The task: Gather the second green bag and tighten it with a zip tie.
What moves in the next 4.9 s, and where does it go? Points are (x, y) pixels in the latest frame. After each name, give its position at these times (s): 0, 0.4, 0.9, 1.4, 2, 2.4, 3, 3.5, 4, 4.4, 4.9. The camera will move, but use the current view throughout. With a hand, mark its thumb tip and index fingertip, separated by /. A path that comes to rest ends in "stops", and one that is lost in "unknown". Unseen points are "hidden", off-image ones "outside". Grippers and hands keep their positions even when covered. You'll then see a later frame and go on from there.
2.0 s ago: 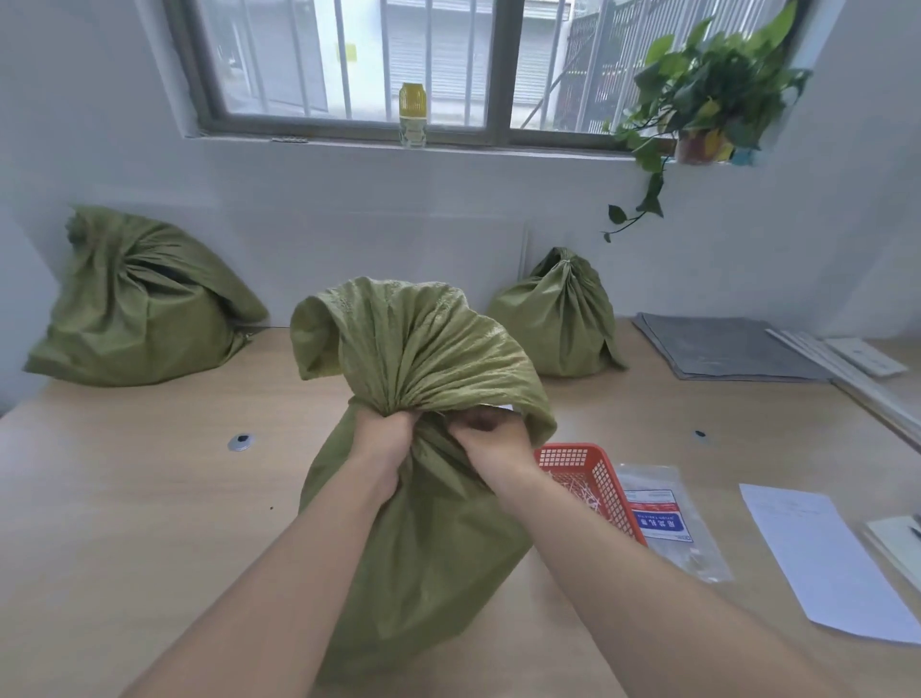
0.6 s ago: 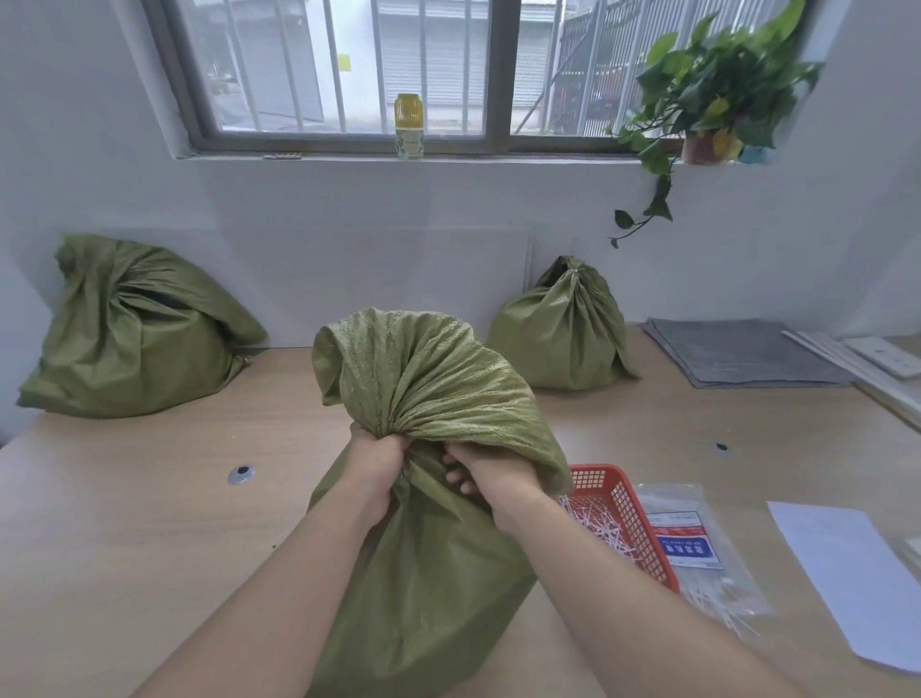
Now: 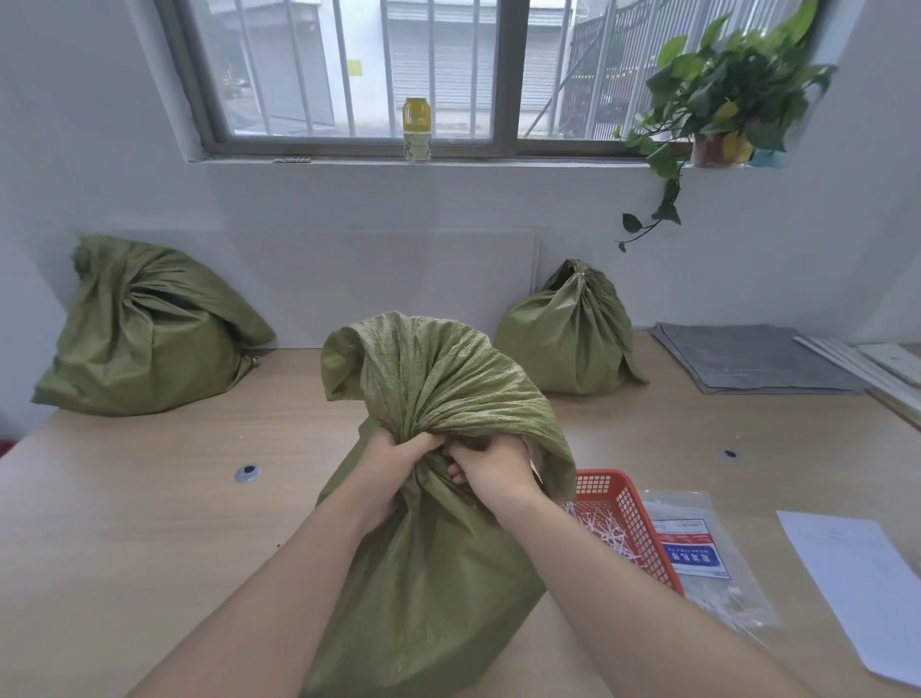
green woven bag: (435, 525) (435, 531) (443, 539) (450, 546) (451, 556) (432, 558) (446, 550) (443, 543) stops
white zip tie: hidden hidden hidden hidden hidden hidden (451, 478) (441, 453) (442, 448) (446, 449) (449, 445)
left hand: (440, 432)/(438, 435) (377, 431)/(410, 432) (429, 431)/(431, 429) (416, 448)/(412, 444) (417, 473)/(405, 471) (406, 473)/(410, 484) (440, 490)/(449, 467) (435, 458)/(430, 458) (432, 452)/(431, 453) (437, 453)/(437, 452) (439, 447)/(444, 446)
right hand: (450, 442)/(447, 455) (422, 446)/(425, 460) (442, 456)/(436, 459) (466, 478)/(446, 487) (420, 480)/(436, 471) (429, 459)/(443, 465) (448, 455)/(450, 465) (452, 449)/(450, 445) (458, 449)/(455, 443) stops

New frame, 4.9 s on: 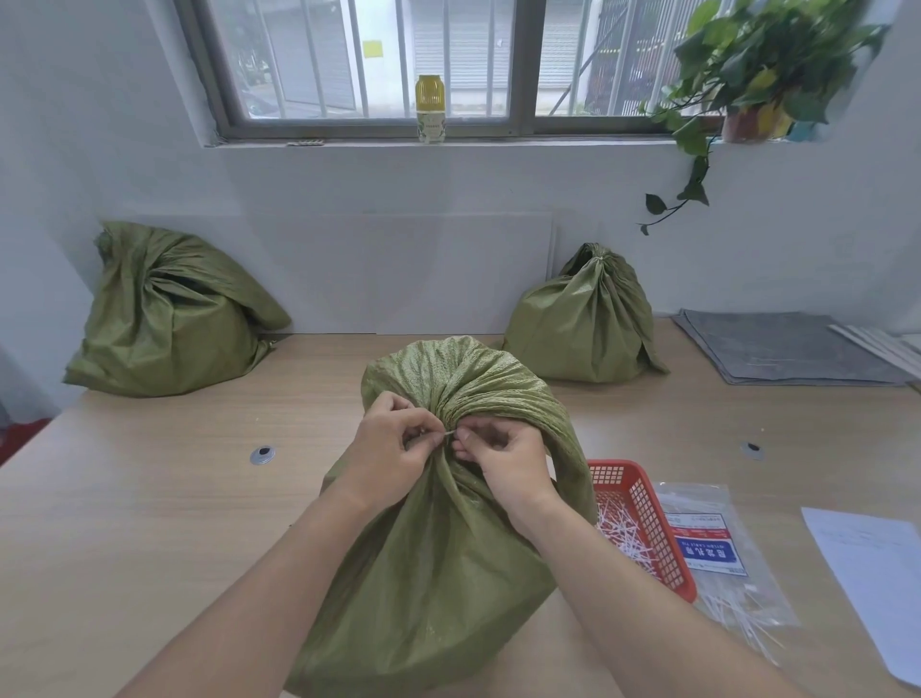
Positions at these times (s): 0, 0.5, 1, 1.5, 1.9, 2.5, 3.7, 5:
green woven bag: (443, 527) (445, 528) (445, 529) (445, 529) (442, 531) (442, 525) (445, 530) (379, 437)
left hand: (439, 435)/(444, 434) (449, 434)/(453, 433) (450, 433)/(448, 431) (452, 448)/(452, 441) (465, 446)/(464, 435) (432, 420)/(429, 424) (428, 424)/(430, 422) (375, 434)/(392, 423)
right hand: (459, 433)/(455, 428) (462, 437)/(460, 430) (462, 438)/(456, 430) (455, 444)/(460, 435) (466, 443)/(467, 429) (469, 428)/(461, 424) (449, 425)/(464, 451) (481, 434)/(450, 445)

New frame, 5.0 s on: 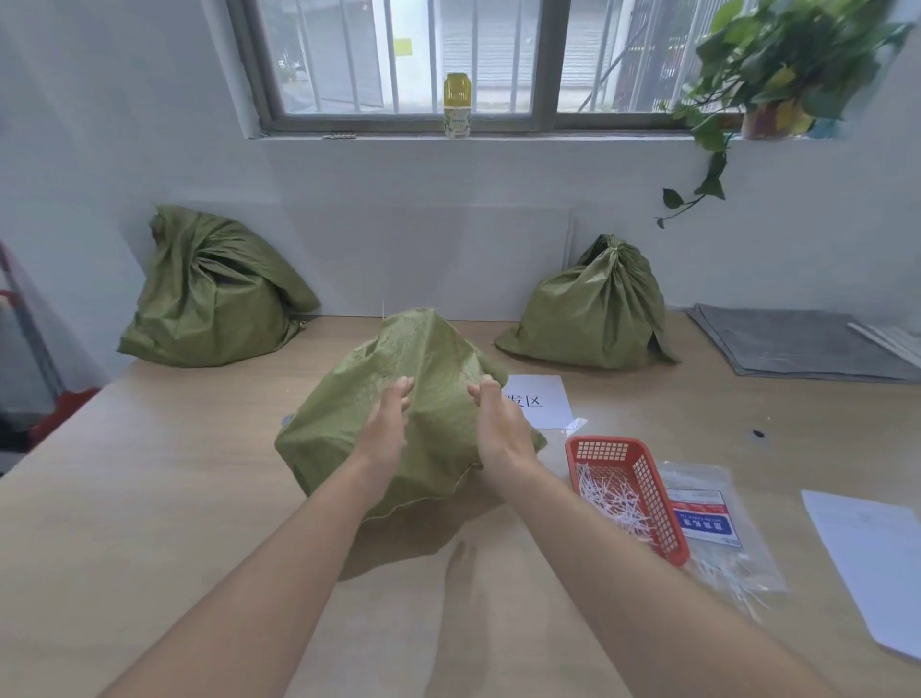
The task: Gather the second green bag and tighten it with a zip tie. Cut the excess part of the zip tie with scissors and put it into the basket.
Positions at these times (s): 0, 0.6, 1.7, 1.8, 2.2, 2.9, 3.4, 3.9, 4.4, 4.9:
orange-handled scissors: hidden outside (732, 654) (724, 651) (698, 667) (766, 643) (842, 577) outside (740, 344) (426, 302)
left hand: (401, 379)/(415, 375) (498, 481)/(509, 479) (692, 618)/(680, 619) (687, 618)/(674, 620) (678, 620)/(669, 624) (718, 597)/(708, 600) (774, 515)/(785, 522) (830, 379)/(800, 369) (617, 297)/(613, 291) (349, 275)/(382, 279)
right hand: (492, 384)/(465, 396) (577, 515)/(551, 512) (738, 675)/(717, 669) (726, 673)/(709, 661) outside/(719, 685) (729, 628)/(736, 646) (790, 559)/(785, 561) (840, 428)/(837, 432) (671, 329)/(670, 342) (434, 297)/(439, 315)

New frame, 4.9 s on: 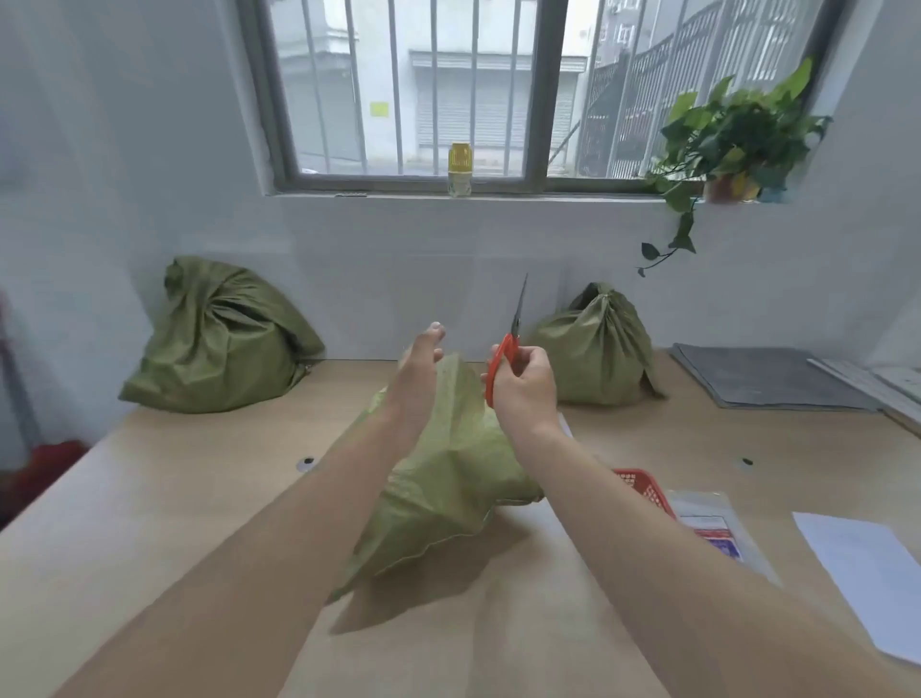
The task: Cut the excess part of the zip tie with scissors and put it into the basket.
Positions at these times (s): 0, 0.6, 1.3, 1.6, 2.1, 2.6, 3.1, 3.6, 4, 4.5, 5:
green woven bag: (439, 468) (439, 468) (439, 468) (439, 468) (431, 452) (435, 432) (446, 434) (450, 445) (451, 451) (453, 461) (464, 420)
orange-handled scissors: (509, 345) (455, 329) (448, 297) (448, 298) (458, 307) (474, 319) (483, 353) (466, 346) (468, 347) (471, 358) (483, 367)
white zip tie: hidden (401, 370) (401, 370) (403, 367) (405, 363) (432, 331) (444, 336) (438, 337) (438, 337) (443, 354) (475, 314)
left hand: (441, 323)/(452, 326) (380, 326)/(394, 332) (398, 322)/(393, 322) (408, 345)/(401, 344) (405, 340)/(409, 343) (422, 304)/(426, 307) (441, 310)/(444, 310) (438, 315)/(440, 315) (438, 316)/(440, 316) (444, 324)/(446, 324) (444, 326)/(445, 328)
right hand: (496, 341)/(498, 356) (448, 330)/(448, 344) (443, 304)/(445, 315) (443, 304)/(445, 314) (454, 314)/(456, 324) (466, 328)/(470, 335) (485, 373)/(490, 366) (475, 363)/(479, 355) (475, 362)/(480, 363) (485, 372)/(484, 371) (496, 381)/(492, 382)

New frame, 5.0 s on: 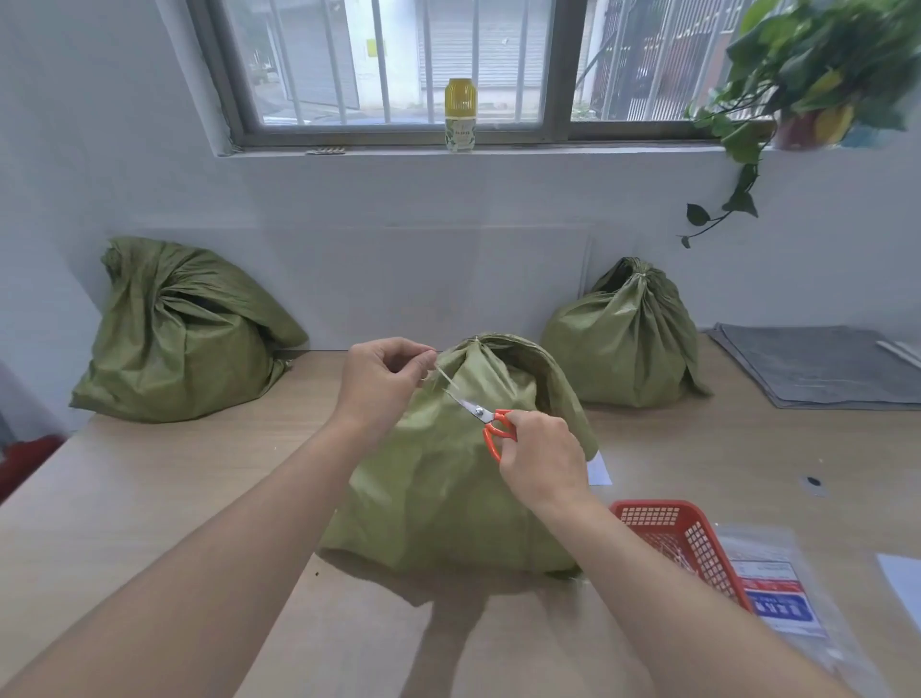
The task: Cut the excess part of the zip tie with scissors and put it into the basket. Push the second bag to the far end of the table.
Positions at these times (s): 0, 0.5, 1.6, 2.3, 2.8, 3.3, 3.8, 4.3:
orange-handled scissors: (489, 420) (542, 442) outside outside outside outside outside outside
white zip tie tail piece: (445, 377) (490, 410) (711, 604) (724, 622) hidden hidden hidden hidden
left hand: (431, 356)/(433, 360) (472, 392)/(477, 393) (690, 613)/(687, 604) (715, 626)/(706, 618) (711, 629)/(718, 619) (698, 637)/(716, 635) (727, 609)/(731, 599) (731, 508)/(715, 498)
right hand: (508, 431)/(502, 429) (530, 441)/(533, 468) outside/(786, 690) outside outside outside (842, 682)/outside (885, 555)/(808, 543)

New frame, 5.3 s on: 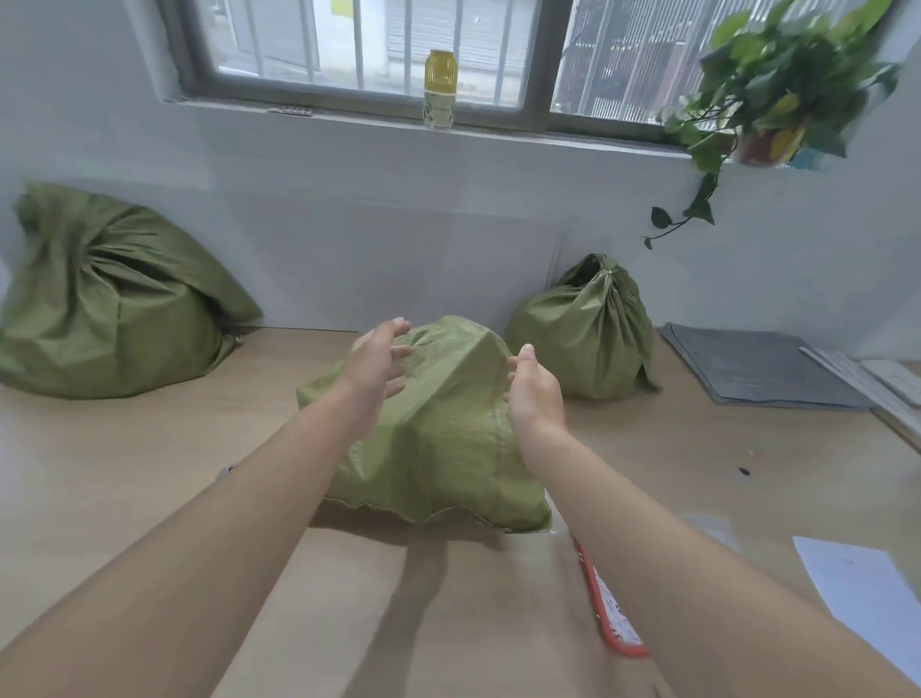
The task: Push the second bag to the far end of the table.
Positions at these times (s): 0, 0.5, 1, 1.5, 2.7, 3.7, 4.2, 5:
green woven bag: (432, 425) (432, 425) (425, 451) (424, 460) (442, 303) (437, 303) (432, 310) (432, 310)
left hand: (398, 323)/(413, 329) (391, 299)/(398, 303) (402, 314)/(401, 309) (422, 364)/(421, 371) (421, 263)/(430, 265) (414, 240)/(407, 232) (410, 235)/(404, 229) (348, 261)/(352, 258)
right hand: (526, 343)/(500, 359) (491, 304)/(481, 323) (465, 308)/(471, 326) (449, 368)/(454, 367) (463, 260)/(458, 262) (478, 240)/(475, 246) (481, 245)/(477, 250) (452, 283)/(445, 286)

